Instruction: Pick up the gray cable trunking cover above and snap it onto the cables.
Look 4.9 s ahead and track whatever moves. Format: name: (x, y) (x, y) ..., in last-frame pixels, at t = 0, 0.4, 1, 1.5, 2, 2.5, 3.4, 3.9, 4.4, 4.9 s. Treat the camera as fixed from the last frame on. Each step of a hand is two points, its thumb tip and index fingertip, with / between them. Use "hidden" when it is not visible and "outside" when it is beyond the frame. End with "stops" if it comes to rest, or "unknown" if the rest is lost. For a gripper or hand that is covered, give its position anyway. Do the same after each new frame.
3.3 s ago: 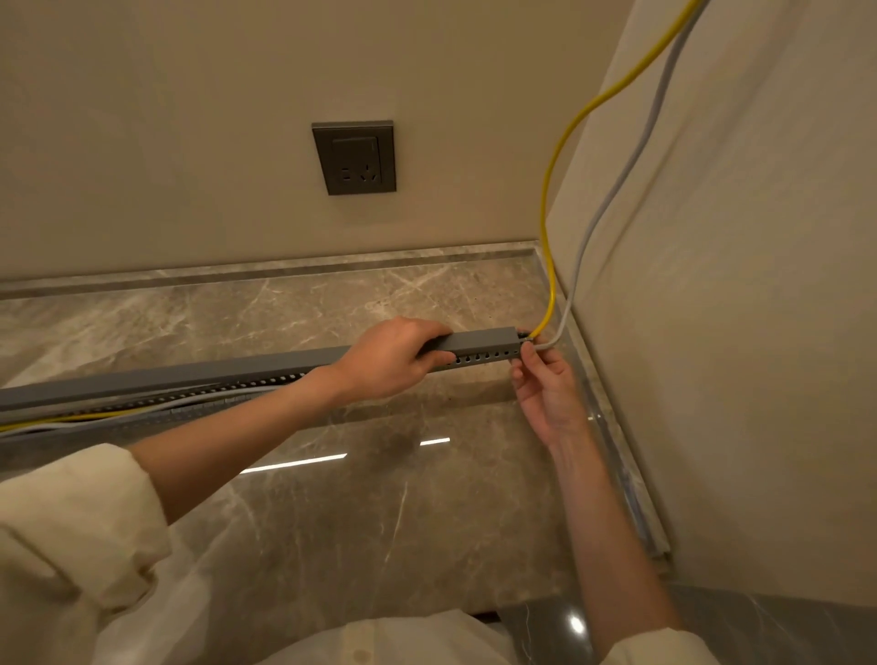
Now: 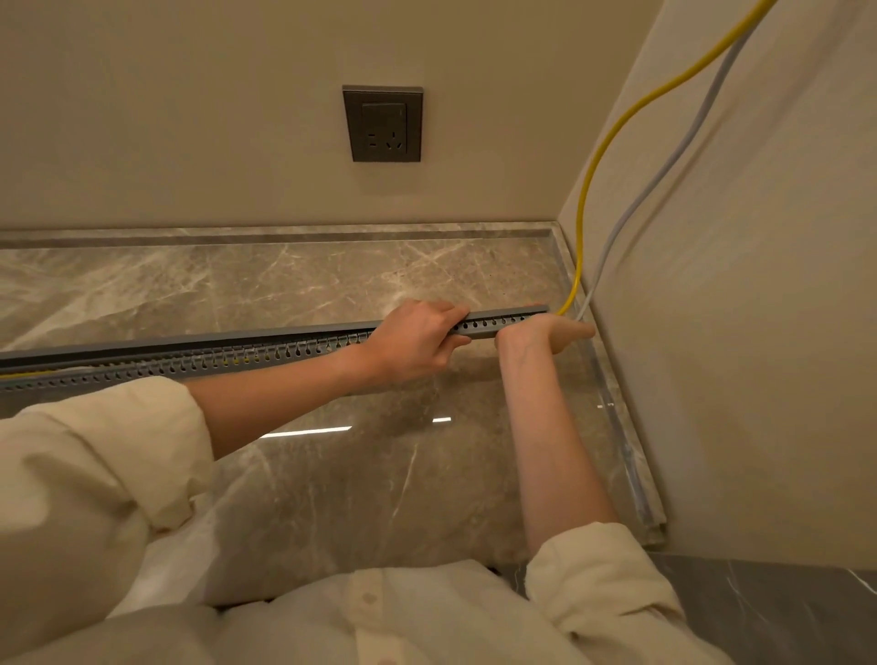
gray trunking cover: (260, 337) (261, 325) (256, 334) (198, 342) (164, 349) (134, 353) (171, 354) (146, 357) (110, 356) (89, 352)
gray slotted trunking channel: (260, 358) (254, 343) (249, 355) (160, 363) (156, 370) (127, 374) (177, 370) (148, 372) (100, 374) (132, 367)
left hand: (468, 331)/(459, 321) (466, 317)/(456, 310) (465, 332)/(457, 324) (335, 360)/(325, 346) (318, 352)/(312, 332) (274, 365)/(266, 346) (159, 366)/(167, 344) (112, 382)/(124, 351) outside outside

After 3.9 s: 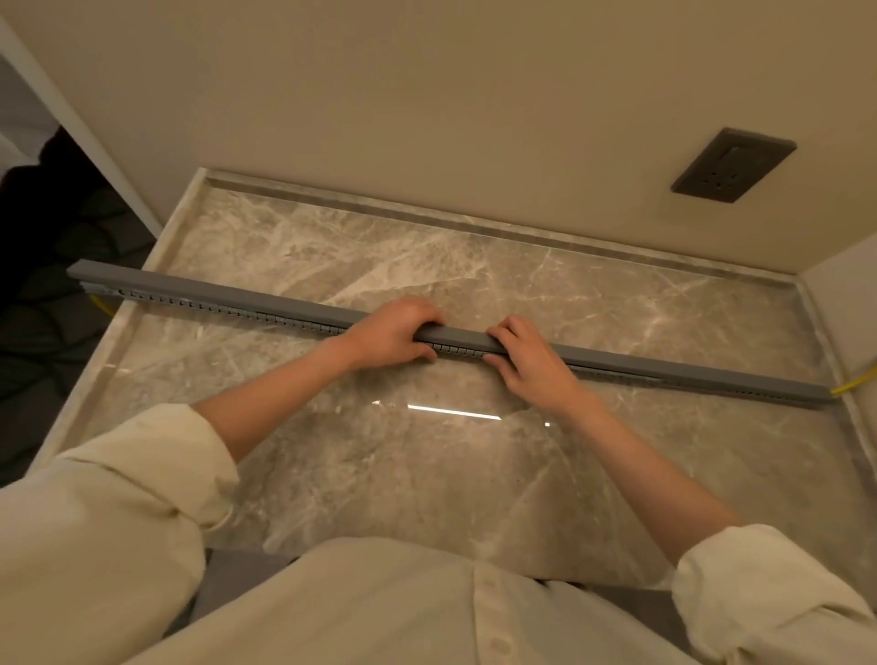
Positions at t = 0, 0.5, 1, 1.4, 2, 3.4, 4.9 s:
gray trunking cover: (463, 339) (441, 332) (435, 327) (423, 323) (382, 319) (351, 319) (361, 326)
gray slotted trunking channel: (463, 352) (429, 346) (483, 351) (227, 308) (141, 294) (120, 294) hidden
left hand: (437, 355)/(440, 328) (274, 320)/(279, 298) (266, 319)/(266, 296) (117, 287)/(139, 269) (93, 282)/(112, 265) (92, 292)/(104, 276) (102, 291)/(108, 282)
right hand: (485, 353)/(488, 335) (435, 353)/(445, 333) (305, 325)/(320, 312) (257, 318)/(273, 302) (159, 293)/(175, 276) (165, 290)/(156, 277) (179, 258)/(196, 305)

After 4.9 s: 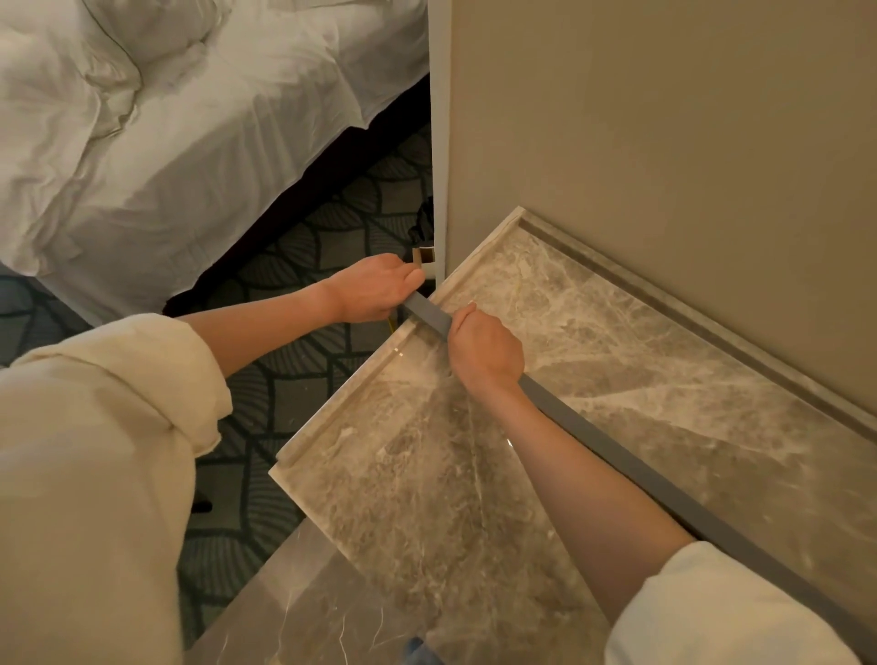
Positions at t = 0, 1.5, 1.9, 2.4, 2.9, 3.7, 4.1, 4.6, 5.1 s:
gray trunking cover: (610, 451) (707, 540) (681, 518) (730, 561) (767, 552) (817, 462) (848, 434) (846, 416) (847, 416)
gray slotted trunking channel: hidden (722, 575) (660, 522) (715, 569) (775, 535) (824, 450) (857, 420) (856, 403) (858, 402)
yellow cable: (393, 322) (393, 322) (393, 322) (393, 322) outside (568, 304) (588, 257) outside outside
left hand: (397, 296)/(406, 291) (547, 354)/(502, 379) (532, 341)/(490, 368) (631, 512)/(602, 459) (624, 436)/(603, 415) (621, 336)/(639, 332) (643, 304)/(667, 300) (649, 308)/(665, 299) (642, 312)/(655, 307)
right hand: (474, 301)/(462, 345) (509, 410)/(527, 396) (646, 525)/(695, 532) (719, 579)/(788, 597) (859, 634)/outside outside outside outside outside

